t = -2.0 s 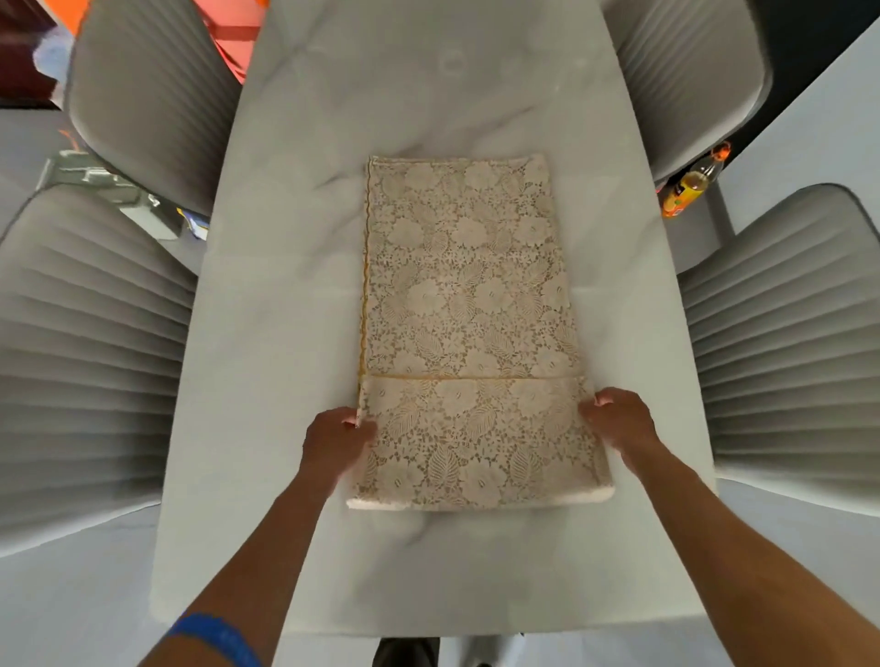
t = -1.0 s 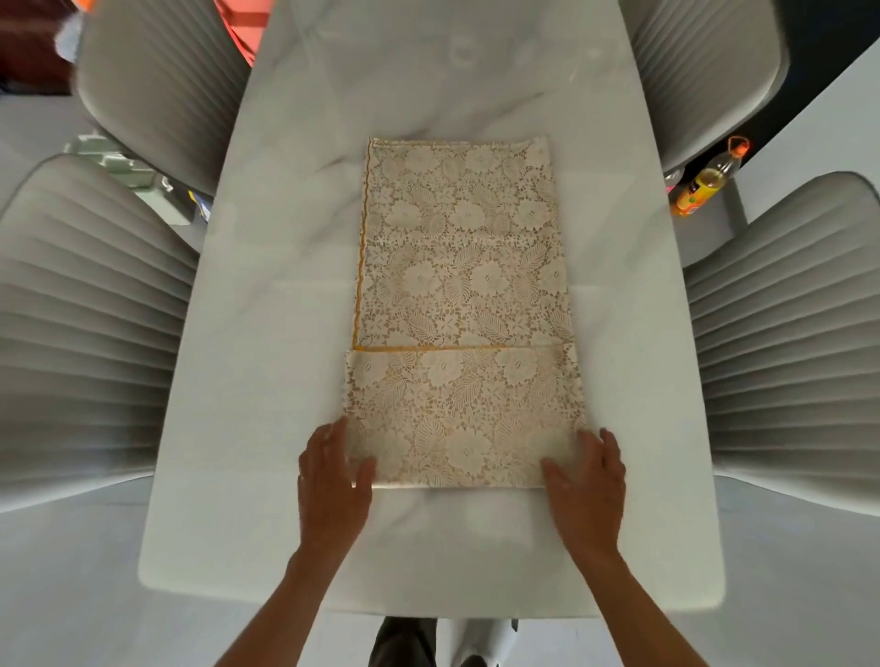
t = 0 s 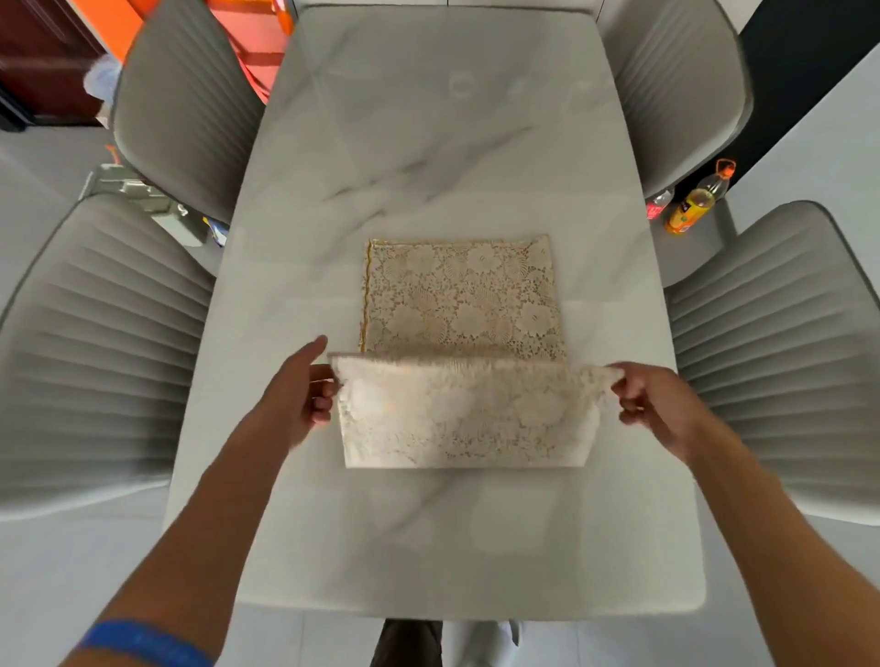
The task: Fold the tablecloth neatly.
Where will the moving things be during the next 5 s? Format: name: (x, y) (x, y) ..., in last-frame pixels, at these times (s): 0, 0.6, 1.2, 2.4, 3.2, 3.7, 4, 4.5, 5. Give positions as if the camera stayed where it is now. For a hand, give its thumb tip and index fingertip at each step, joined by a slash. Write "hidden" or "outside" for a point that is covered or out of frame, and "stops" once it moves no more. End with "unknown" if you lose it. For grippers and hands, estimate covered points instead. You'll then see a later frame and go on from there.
beige floral lace tablecloth: (465, 360) (458, 351) (462, 353) (493, 331) (459, 402) (455, 405) (456, 404) (456, 404) (447, 367)
left hand: (333, 349)/(341, 378) (362, 434)/(355, 450) (392, 468)/(394, 446) (470, 347)/(466, 340) (445, 470)/(420, 467) (432, 498)/(421, 489) (430, 506)/(434, 466) (425, 520)/(431, 456) (411, 406)/(398, 445)
right hand: (623, 398)/(593, 385) (558, 379)/(567, 400) (569, 439)/(582, 438) (559, 335)/(566, 326) (516, 512)/(507, 465) (520, 479)/(514, 444) (541, 470)/(526, 450) (531, 463)/(496, 446) (495, 366)/(504, 387)

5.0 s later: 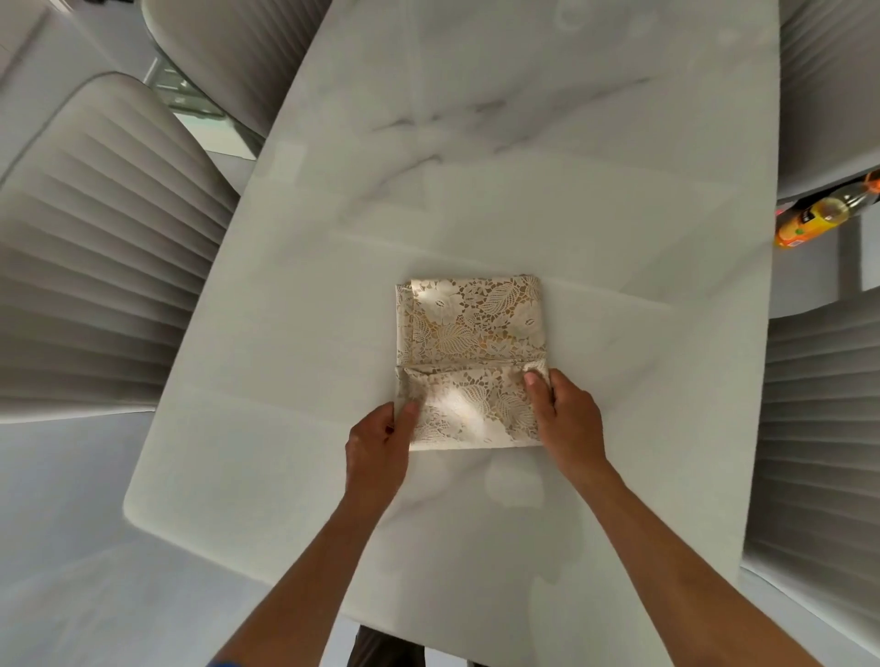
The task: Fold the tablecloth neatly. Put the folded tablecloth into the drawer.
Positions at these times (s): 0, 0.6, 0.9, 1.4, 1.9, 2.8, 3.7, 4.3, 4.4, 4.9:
beige floral lace tablecloth: (472, 363) (472, 364) (463, 414) (456, 382) (456, 371) (427, 495) outside outside outside hidden
left hand: (418, 401)/(394, 440) (392, 407)/(436, 365) (383, 499)/(420, 422) (404, 377)/(392, 394) (433, 358)/(427, 321) (421, 506)/(397, 491) outside outside unknown
right hand: (530, 375)/(535, 401) (566, 396)/(520, 364) (537, 488)/(514, 435) (541, 371)/(532, 395) (474, 347)/(484, 315) (439, 469)/(446, 480) outside outside outside unknown

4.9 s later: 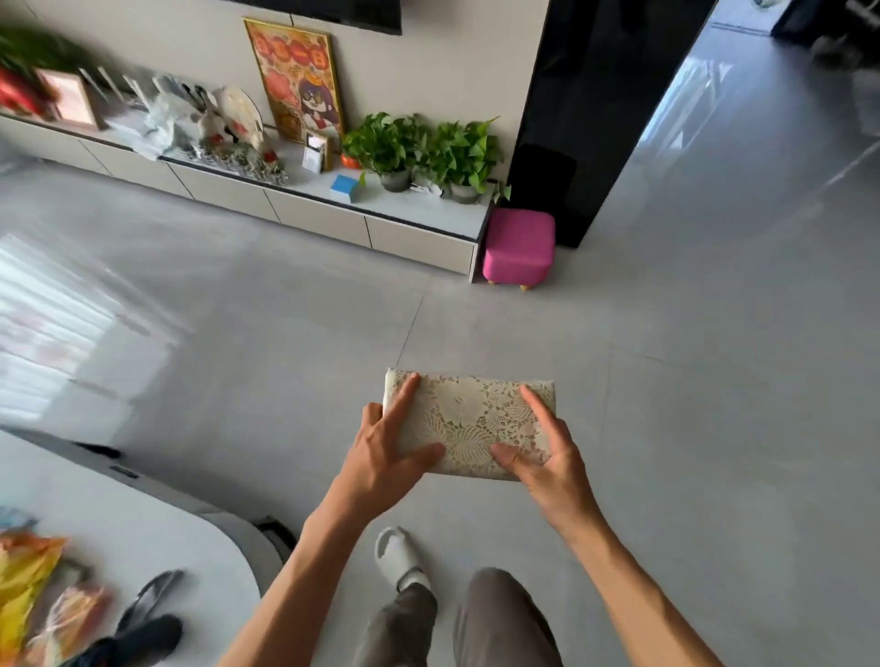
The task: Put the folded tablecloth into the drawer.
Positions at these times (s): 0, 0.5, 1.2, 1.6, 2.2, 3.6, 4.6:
beige floral lace tablecloth: (470, 425) (402, 220) (379, 271) (368, 268) (375, 269) (416, 264) (406, 264)
grey drawer with beige front: (421, 245) (421, 245) (421, 245) (425, 247) (418, 251) (395, 279) (395, 279)
left hand: (432, 428)/(408, 357) (382, 203)/(370, 170) (368, 253)/(370, 258) (358, 252)/(362, 257) (362, 248)/(370, 250) (393, 253)/(395, 255) (391, 257)/(391, 257)
right hand: (487, 432)/(516, 375) (408, 209)/(430, 189) (424, 262)/(425, 264) (440, 260)/(429, 262) (422, 262)/(418, 267) (419, 255)/(426, 257) (408, 263)/(413, 255)

